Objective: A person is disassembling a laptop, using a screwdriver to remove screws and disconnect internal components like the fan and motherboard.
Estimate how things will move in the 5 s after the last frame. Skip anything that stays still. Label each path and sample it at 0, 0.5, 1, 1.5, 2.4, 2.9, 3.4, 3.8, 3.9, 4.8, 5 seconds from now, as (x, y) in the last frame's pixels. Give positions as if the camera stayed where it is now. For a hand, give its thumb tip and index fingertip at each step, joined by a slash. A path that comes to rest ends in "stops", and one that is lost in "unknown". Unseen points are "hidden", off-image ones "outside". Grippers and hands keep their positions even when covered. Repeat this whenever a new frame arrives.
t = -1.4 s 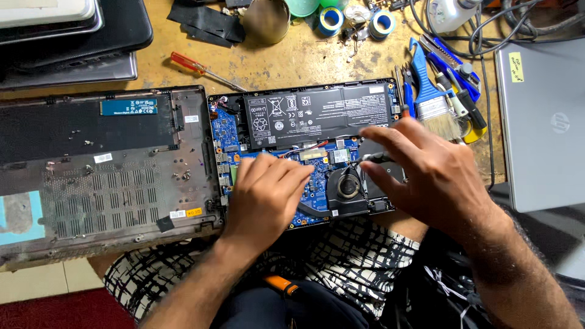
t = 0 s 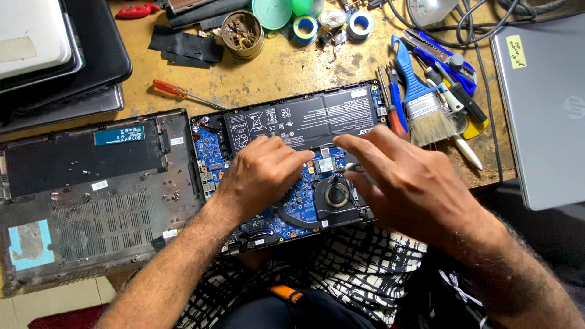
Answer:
silver precision screwdriver with black cap: (356, 167) (345, 166) (345, 169) (399, 151) (350, 187) (393, 186) (394, 183) (401, 169) (397, 160) (408, 144) (409, 143)
left hand: (302, 159)/(310, 157) (300, 164)/(310, 156) (291, 180)/(298, 178) (194, 249)/(198, 239) (253, 204)/(256, 196) (215, 235)/(216, 229) (209, 229)/(213, 221) (213, 230)/(211, 221) (217, 229)/(212, 219) (172, 226)/(170, 214) (138, 218)/(138, 206)
right hand: (349, 175)/(342, 138) (352, 164)/(331, 142) (344, 173)/(339, 160) (405, 154)/(413, 145) (332, 181)/(325, 175) (375, 186)/(375, 177) (378, 188)/(380, 178) (383, 176)/(389, 163) (381, 169)/(387, 152) (427, 130)/(409, 132) (418, 130)/(411, 131)

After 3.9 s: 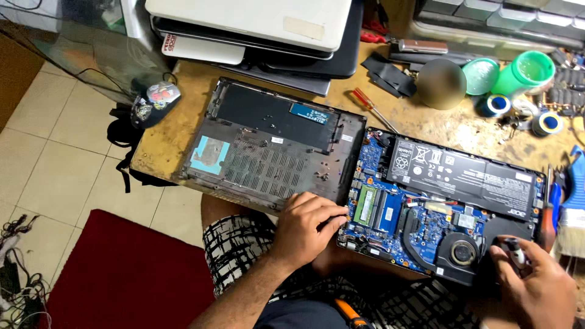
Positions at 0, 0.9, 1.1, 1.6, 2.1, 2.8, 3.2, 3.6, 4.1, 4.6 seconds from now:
silver precision screwdriver with black cap: (516, 254) (538, 246) (545, 245) outside outside (561, 267) (547, 254) stops
left hand: (346, 220)/(346, 209) (319, 197)/(320, 188) (293, 177)/(293, 169) (288, 177)/(289, 168) (288, 175)/(289, 166) (294, 178)/(296, 171) stops
right hand: (493, 254)/(505, 242) (570, 243)/(543, 235) (563, 238)/(551, 235) outside outside (562, 261)/(568, 264) (547, 244)/(548, 248) (547, 244)/(547, 249) (546, 244)/(547, 250) (543, 246)/(552, 251)

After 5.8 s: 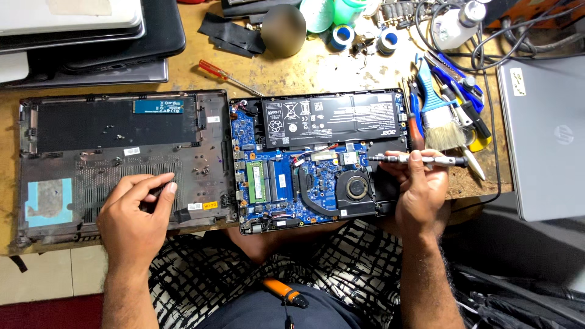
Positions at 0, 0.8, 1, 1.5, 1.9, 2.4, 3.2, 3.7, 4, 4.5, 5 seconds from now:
silver precision screwdriver with black cap: (419, 160) (419, 160) (419, 159) (420, 158) (418, 157) (419, 156) (418, 156) (394, 171) (338, 203) (324, 211) (310, 222)
left hand: (171, 184)/(170, 174) (171, 184)/(171, 176) (169, 184)/(169, 176) (167, 185)/(169, 176) (168, 184)/(169, 176) (167, 185)/(169, 175) (114, 132)/(117, 140) (258, 210)/(257, 214) (270, 224)/(270, 217) (269, 227)/(271, 222) (259, 231)/(260, 229)
right hand: (417, 152)/(423, 152) (419, 152)/(424, 153) (418, 152)/(423, 153) (415, 151)/(423, 153) (414, 150)/(420, 153) (417, 148)/(420, 153) (419, 147)/(424, 151) (385, 167)/(389, 176) (330, 207)/(370, 184) (315, 217)/(352, 196) (297, 236)/(328, 215)

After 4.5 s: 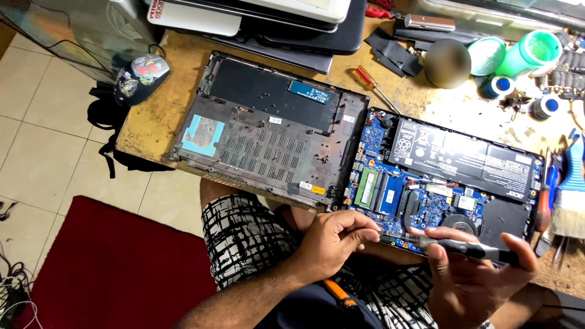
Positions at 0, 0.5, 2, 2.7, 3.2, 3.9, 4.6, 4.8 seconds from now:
silver precision screwdriver with black cap: (452, 245) (445, 249) (379, 232) (359, 227) (366, 228) (364, 226) (464, 231) (458, 229)
left hand: (378, 236)/(378, 232) (367, 235)/(367, 234) (342, 233)/(356, 214) (341, 234)/(355, 217) (343, 234)/(356, 217) (341, 234)/(354, 214) (199, 161)/(199, 156) (219, 173)/(216, 163)
right hand: (436, 247)/(497, 244) (422, 256)/(474, 252) (362, 232)/(376, 230) (349, 236)/(365, 229) (362, 236)/(353, 208) (350, 247)/(361, 217) (466, 230)/(471, 227) (462, 229)/(465, 227)

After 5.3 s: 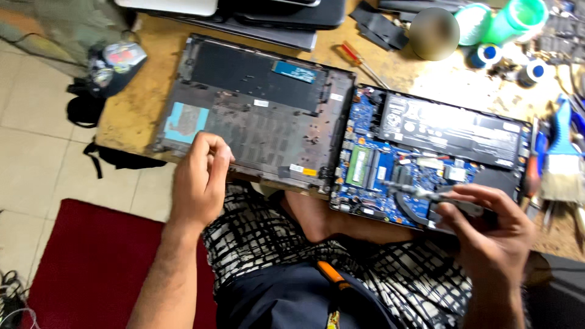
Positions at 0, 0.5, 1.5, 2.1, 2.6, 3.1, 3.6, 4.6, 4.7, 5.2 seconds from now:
silver precision screwdriver with black cap: (441, 197) (411, 215) (405, 206) (410, 204) (419, 206) (427, 203) (455, 200) (458, 205) (459, 205) (479, 198)
left hand: (224, 150)/(226, 156) (338, 201)/(341, 196) (330, 199)/(336, 201) (314, 183)/(318, 178) (265, 138)/(264, 129) (288, 120)/(288, 116) (299, 123)/(292, 118) (308, 132)/(307, 126) (309, 133)/(309, 125) (303, 145)/(302, 134)
right hand: (441, 206)/(456, 189) (408, 222)/(420, 216) (393, 207)/(424, 199) (402, 210)/(446, 193) (413, 212)/(448, 192) (423, 208)/(453, 190) (455, 201)/(488, 186) (461, 205)/(492, 192) (462, 205)/(492, 192) (495, 198)/(526, 189)

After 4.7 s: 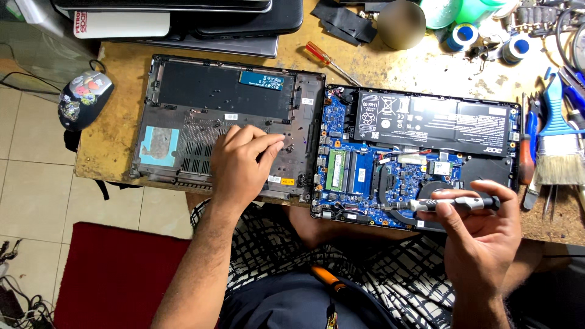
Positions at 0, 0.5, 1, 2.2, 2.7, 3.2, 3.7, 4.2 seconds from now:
silver precision screwdriver with black cap: (442, 204) (466, 194) (467, 183) (470, 181) (474, 180) (472, 181) (506, 176) (497, 178)
left hand: (282, 144)/(281, 135) (274, 158)/(273, 146) (323, 201)/(324, 196) (256, 174)/(264, 166) (308, 224)/(305, 196) (307, 229)/(307, 203) (301, 194)/(301, 183) (306, 188)/(306, 178)
right hand: (446, 204)/(476, 187) (481, 193)/(515, 180) (483, 181)/(505, 175) (489, 177)/(504, 172) (489, 177)/(505, 171) (489, 178)/(506, 173) (521, 177)/(543, 168) (509, 178)/(530, 172)

